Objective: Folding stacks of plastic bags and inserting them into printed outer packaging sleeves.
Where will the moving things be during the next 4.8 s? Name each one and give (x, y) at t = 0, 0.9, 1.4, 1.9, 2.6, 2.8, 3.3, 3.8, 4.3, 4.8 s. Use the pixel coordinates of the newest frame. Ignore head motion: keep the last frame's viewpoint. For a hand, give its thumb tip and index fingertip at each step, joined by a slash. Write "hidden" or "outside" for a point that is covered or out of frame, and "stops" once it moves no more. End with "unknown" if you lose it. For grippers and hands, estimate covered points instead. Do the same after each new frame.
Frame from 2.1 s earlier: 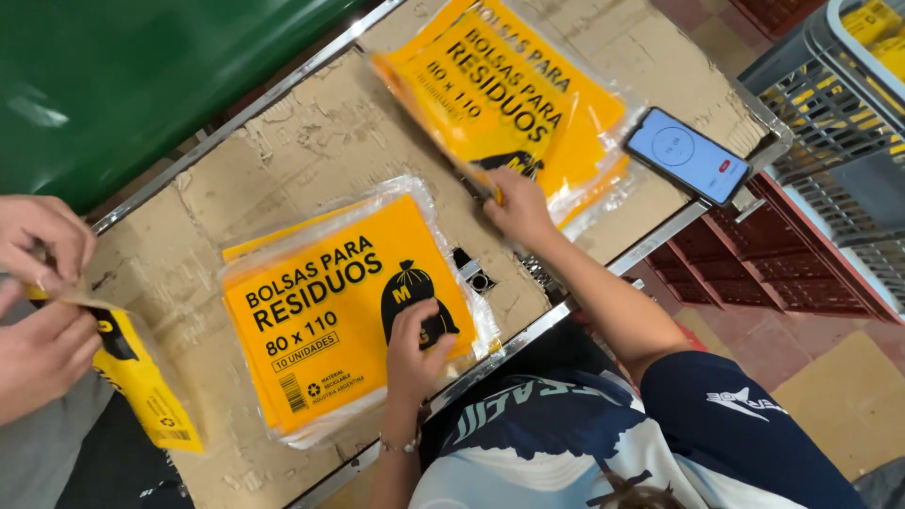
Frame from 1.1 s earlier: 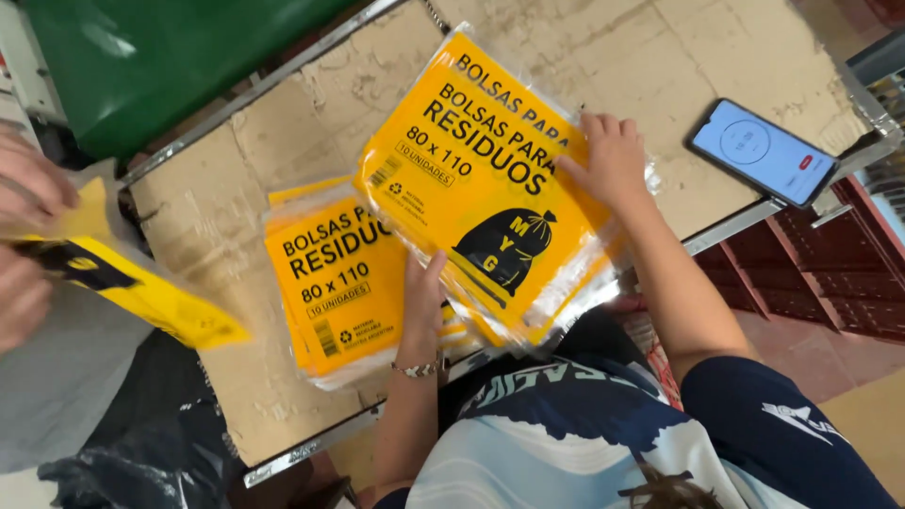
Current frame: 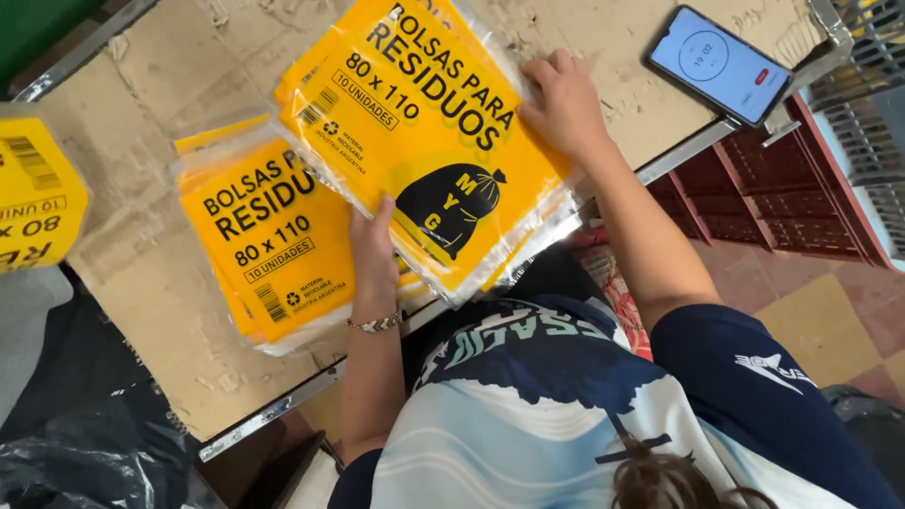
stack of yellow printed sleeves: (424, 141) (400, 170) (472, 50) (485, 18) (481, 40) (486, 37) (487, 27) (474, 16) outside (392, 105)
single yellow printed sleeve: hidden hidden hidden hidden (312, 221) (311, 217) (300, 218) (306, 210) (314, 225) (296, 247)
left hand: (390, 196)/(371, 175) (415, 181)/(426, 171) (447, 274)/(434, 255) (465, 274)/(462, 254) (415, 256)/(417, 252) (390, 252)/(386, 249) (363, 256)/(364, 254) (424, 252)/(428, 247) (438, 247)/(437, 222) (378, 216)/(401, 175)
right hand: (522, 105)/(523, 69) (566, 217)/(526, 191) outside (536, 45)/(496, 1) (501, 63)/(478, 59) (504, 67)/(479, 58) (501, 59)/(478, 56) (504, 68)/(477, 58) (520, 69)/(496, 32) (523, 144)/(495, 126)

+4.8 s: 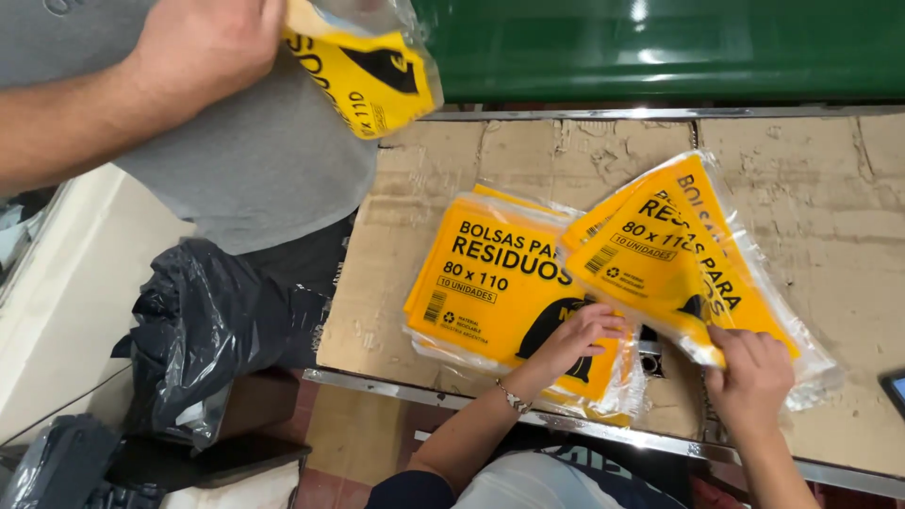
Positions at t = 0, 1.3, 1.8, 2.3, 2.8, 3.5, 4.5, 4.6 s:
stack of yellow printed sleeves: (686, 269) (799, 269) stops
single yellow printed sleeve: (516, 297) (531, 295) (536, 301) (529, 305) (531, 305) (537, 302) (536, 313) (536, 314)
left hand: (600, 321)/(615, 310) (579, 373)/(576, 373) (579, 363)/(566, 372) (561, 355)/(552, 381) (573, 385)/(547, 388) (586, 366)/(579, 375) (587, 377)/(571, 389) (597, 396)/(586, 402)
right hand: (726, 361)/(712, 333) (626, 352)/(627, 360) (618, 345)/(607, 364) (608, 349)/(604, 359) (608, 347)/(618, 365) (611, 353)/(611, 362) (624, 351)/(629, 359) (625, 346)/(638, 345)

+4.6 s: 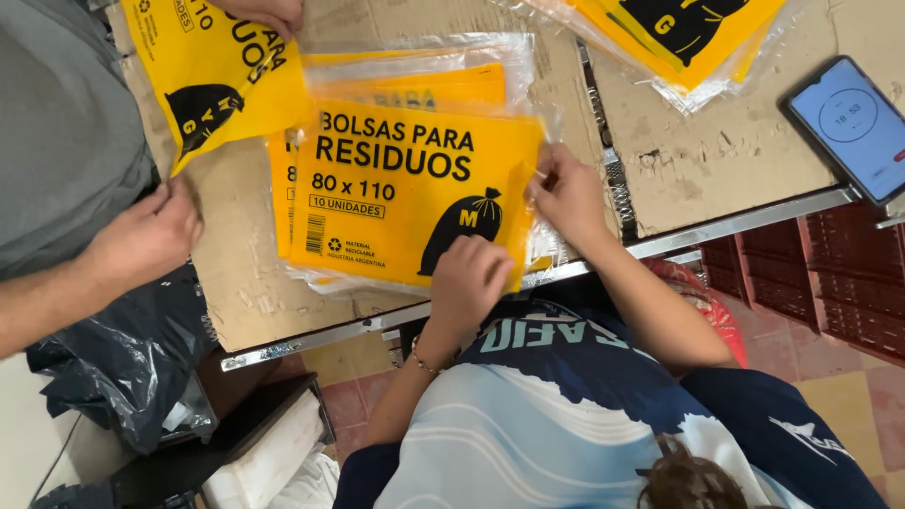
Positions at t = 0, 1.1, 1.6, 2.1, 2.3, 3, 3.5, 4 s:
single yellow printed sleeve: (417, 195) (445, 212) (456, 217) (449, 216) (450, 219) (443, 229) (438, 258) (433, 276)
left hand: (510, 256)/(501, 267) (534, 94)/(509, 122) (514, 92)/(491, 129) (507, 110)/(475, 126) (493, 131)/(476, 111) (469, 150)/(448, 149) (388, 203)/(360, 200) (416, 270)/(405, 257)
right hand: (525, 182)/(538, 174) (535, 110)/(546, 134) (535, 98)/(539, 129) (538, 134)/(539, 128) (554, 149)/(548, 144) (561, 147)/(563, 124) (532, 236)/(539, 223) (497, 230)/(492, 224)

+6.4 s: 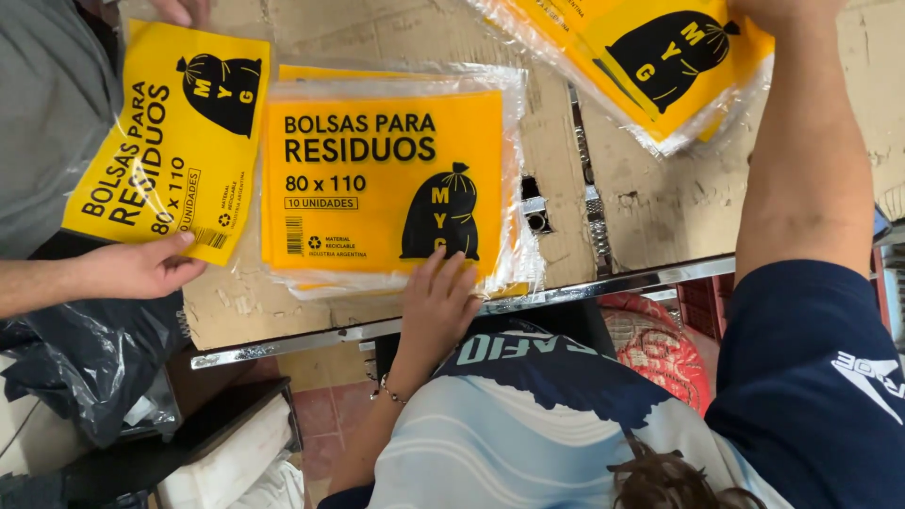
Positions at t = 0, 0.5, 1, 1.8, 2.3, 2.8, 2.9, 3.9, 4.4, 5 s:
left hand: (484, 293)/(476, 268) (521, 285)/(495, 260) (442, 237)/(448, 246) (465, 154)/(434, 138) (434, 151)/(451, 152) (496, 150)/(466, 141) (485, 144)/(459, 156) (450, 143)/(438, 165) (483, 86)/(490, 51) (504, 107)/(502, 72)

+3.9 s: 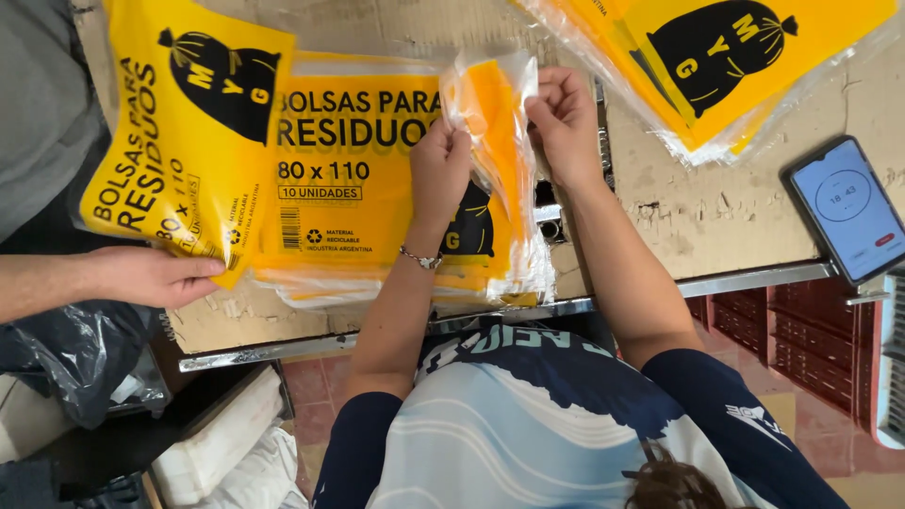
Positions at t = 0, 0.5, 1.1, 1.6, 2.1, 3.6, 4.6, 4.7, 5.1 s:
stack of yellow printed sleeves: (693, 59) (693, 59) (693, 59) (693, 59) (693, 59) (693, 59) outside outside outside
left hand: (460, 133)/(446, 159) (501, 67)/(512, 26) (523, 91)/(523, 51) (522, 64)/(512, 68) (502, 64)/(505, 66) (435, 283)/(378, 247) (511, 292)/(507, 254) (510, 284)/(508, 252) (645, 204)/(648, 154)
right hand: (525, 96)/(532, 84) (527, 95)/(535, 72) (543, 88)/(541, 86) (526, 82)/(529, 69) (532, 96)/(535, 76) (597, 66)/(592, 52) (623, 67)/(611, 51) (635, 73)/(618, 53) (736, 31)/outside

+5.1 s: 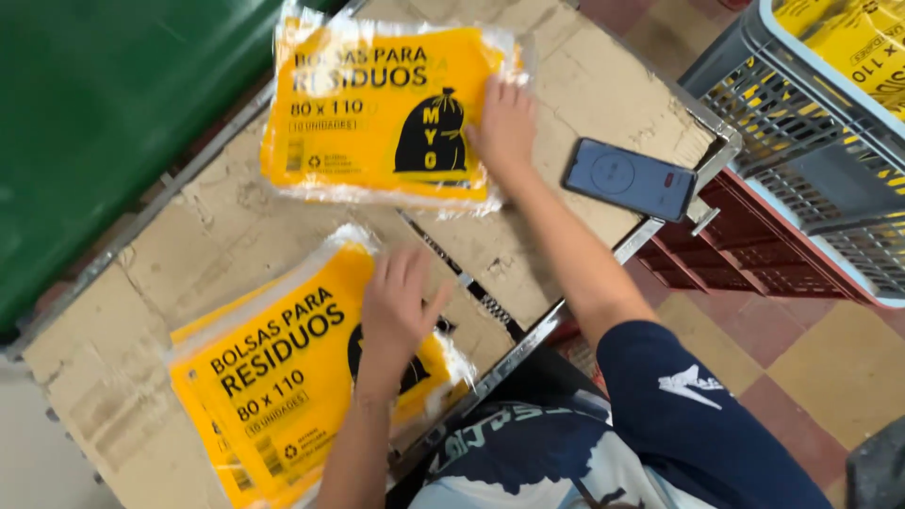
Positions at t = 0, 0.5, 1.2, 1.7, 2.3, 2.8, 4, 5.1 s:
stack of yellow printed sleeves: (389, 113) (375, 115) (382, 118) (385, 111) (366, 147) stops
stack of yellow printed sleeves: (311, 375) (311, 375) (311, 375) (311, 375) (311, 375) (293, 371) (304, 385) (354, 445)
left hand: (448, 281)/(427, 250) (476, 105)/(434, 99) (411, 104)/(406, 107) (385, 85)/(414, 85) (339, 316)/(302, 298) (334, 265)/(307, 245) (354, 479)/(340, 481) outside/(371, 489)
right hand: (468, 127)/(494, 77) (477, 116)/(498, 71) (491, 113)/(509, 74) (432, 164)/(431, 163) (370, 271)/(357, 250) (370, 300)/(340, 275) (318, 324)/(316, 282) (362, 436)/(352, 416)

